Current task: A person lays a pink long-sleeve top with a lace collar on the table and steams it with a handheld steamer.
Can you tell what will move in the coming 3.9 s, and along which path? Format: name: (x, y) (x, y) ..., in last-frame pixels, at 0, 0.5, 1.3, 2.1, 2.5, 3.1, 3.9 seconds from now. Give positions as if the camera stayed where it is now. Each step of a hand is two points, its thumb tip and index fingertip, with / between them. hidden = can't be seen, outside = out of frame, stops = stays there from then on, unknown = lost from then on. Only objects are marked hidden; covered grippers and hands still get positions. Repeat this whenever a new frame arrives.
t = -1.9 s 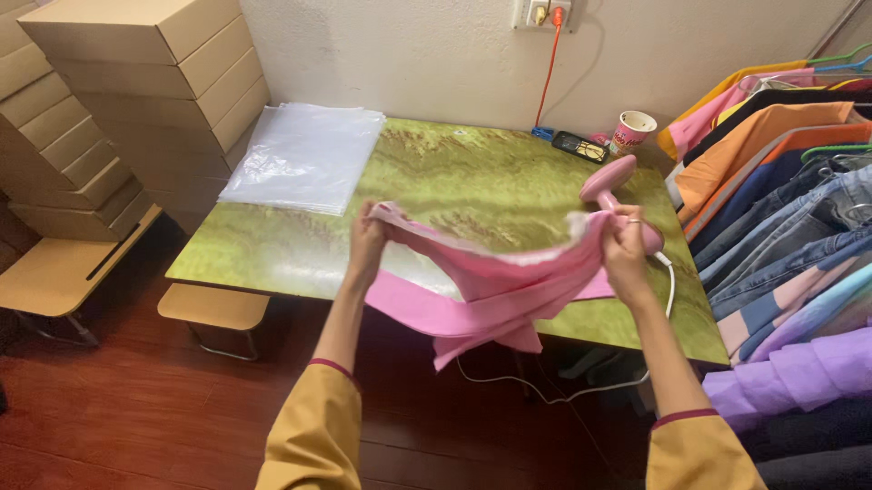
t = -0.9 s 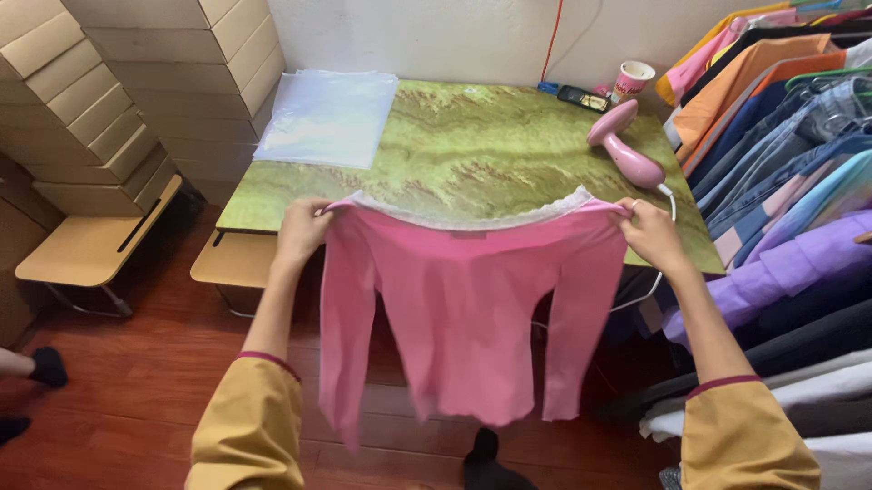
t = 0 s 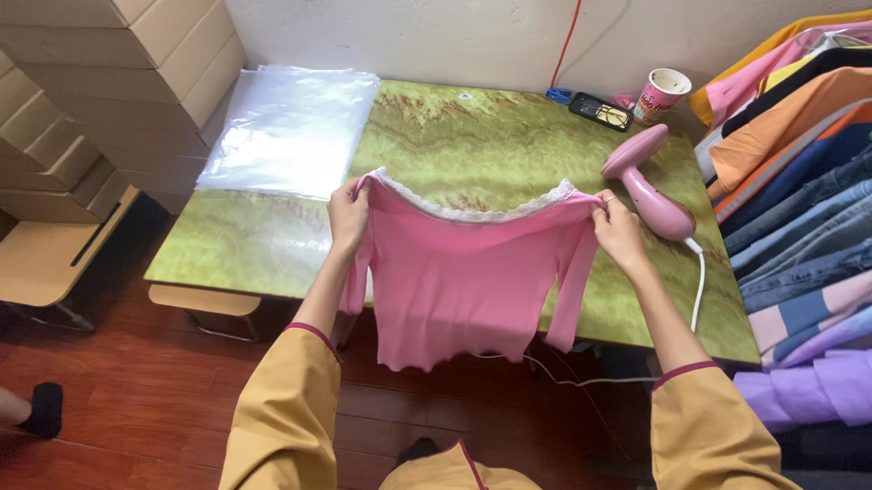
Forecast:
pink long-sleeve top with lace collar: (463, 286) (463, 234) (463, 203) (472, 189) stops
left hand: (370, 178)/(375, 178) (396, 121)/(398, 124) (438, 144)/(429, 132) (424, 124)/(423, 118) (449, 131)/(443, 118) (456, 143)/(452, 129) (449, 140)/(445, 128)
right hand: (596, 208)/(590, 200) (567, 147)/(564, 145) (509, 157)/(527, 141) (503, 149)/(513, 131) (505, 140)/(513, 129) (495, 151)/(510, 132) (510, 149)/(527, 137)

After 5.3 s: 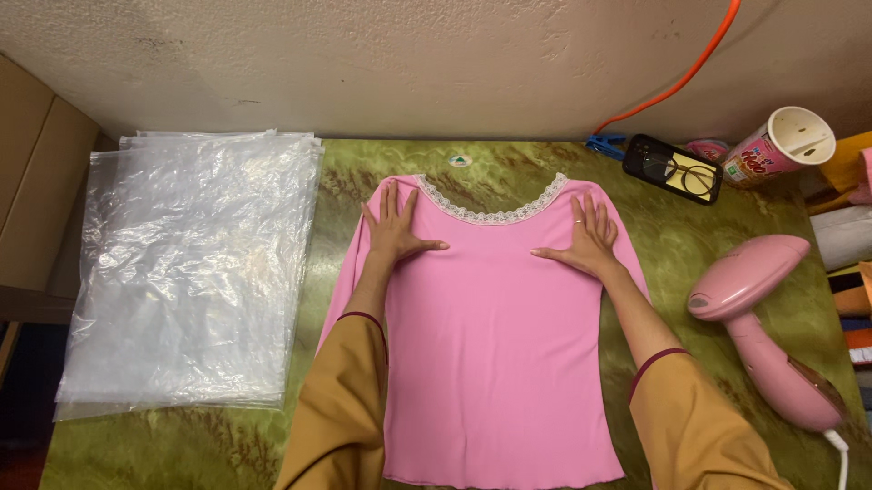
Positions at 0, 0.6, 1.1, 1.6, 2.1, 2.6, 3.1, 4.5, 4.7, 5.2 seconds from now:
left hand: (448, 249)/(416, 190) (428, 295)/(420, 268) (430, 356)/(421, 327) (442, 394)/(434, 362) (475, 412)/(466, 379) (365, 417)/(354, 409) (312, 444)/(304, 442) (274, 461)/(274, 439) (261, 470)/(272, 439) outside/(247, 485)
right hand: (532, 256)/(572, 198) (550, 310)/(564, 279) (542, 366)/(560, 335) (531, 402)/(546, 370) (493, 418)/(501, 384) (519, 399)/(549, 366) (360, 472)/(400, 412) outside/(316, 450) outside/(308, 460) outside/(302, 459)

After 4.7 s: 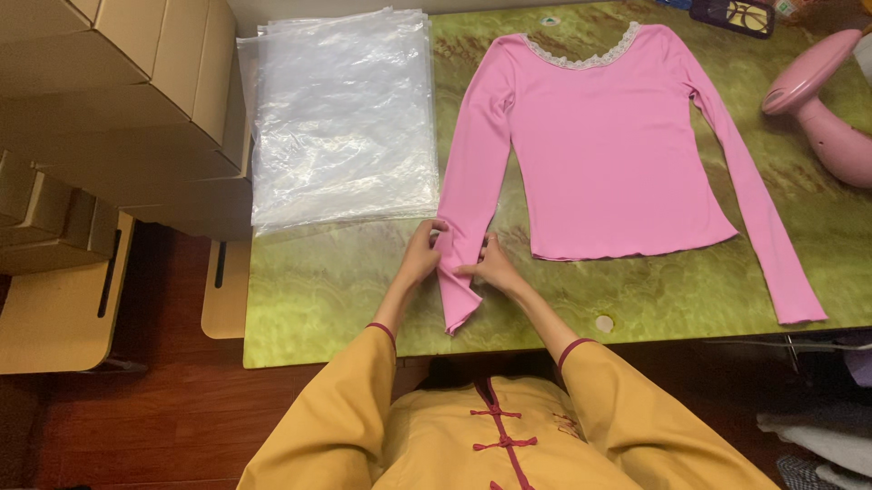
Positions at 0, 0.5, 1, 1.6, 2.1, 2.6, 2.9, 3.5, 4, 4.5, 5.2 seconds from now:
left hand: (440, 253)/(446, 227) (415, 279)/(425, 271) (435, 301)/(440, 246) (430, 227)/(415, 220) (423, 220)/(412, 210) (455, 193)/(455, 174) (477, 183)/(467, 159) (610, 163)/(599, 141) (713, 162)/(710, 165) (714, 161)/(717, 165) (749, 133)/(742, 141)
right hand: (452, 273)/(478, 239) (443, 275)/(473, 239) (458, 250)/(486, 233) (462, 246)/(460, 215) (462, 234)/(463, 213) (473, 204)/(471, 178) (507, 181)/(505, 158) (731, 163)/(752, 150) (743, 153)/(744, 160) (772, 155)/(770, 162) (845, 147)/(840, 117)

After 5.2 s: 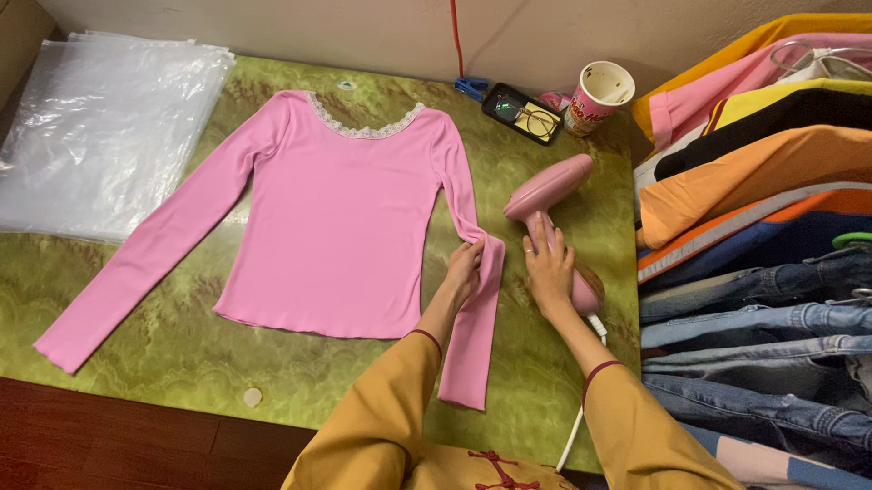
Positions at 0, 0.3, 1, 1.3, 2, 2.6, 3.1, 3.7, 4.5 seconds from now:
pink handheld steamer: (548, 234) (571, 231) (584, 233) stops
left hand: (485, 236)/(483, 242) (494, 239)/(482, 241) (457, 244)/(452, 244) (477, 260)/(465, 251) (493, 303)/(487, 300) (499, 313)/(501, 284) (464, 247)/(463, 225) (446, 180)/(447, 163) (433, 172)/(436, 153)
right hand: (535, 271)/(528, 241) (555, 260)/(549, 240) (498, 245)/(507, 252) (493, 260)/(504, 255) (501, 302)/(506, 295) (500, 330)/(506, 301) (479, 254)/(480, 228) (457, 164)/(455, 155) (442, 148)/(443, 133)

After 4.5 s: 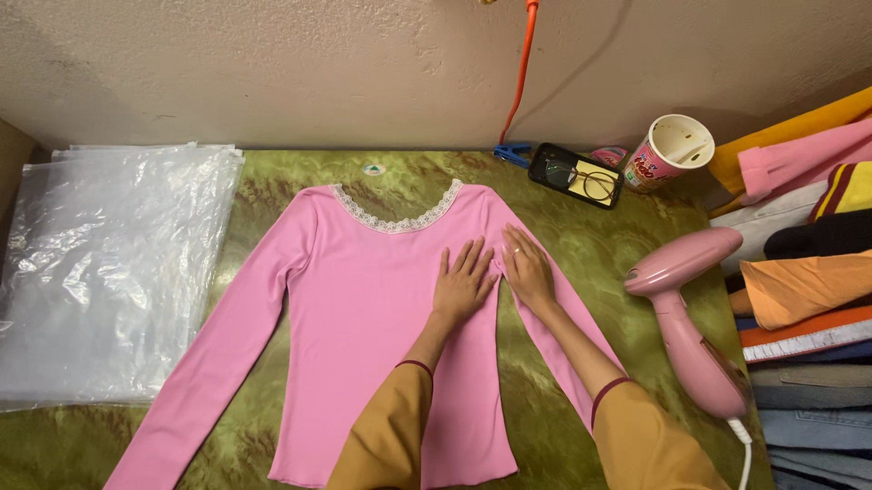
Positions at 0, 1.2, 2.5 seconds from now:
left hand: (496, 277)/(493, 250) (294, 247)/(293, 229) (350, 245)/(334, 221)
right hand: (504, 250)/(501, 230) (443, 265)/(455, 238) (396, 270)/(408, 240)

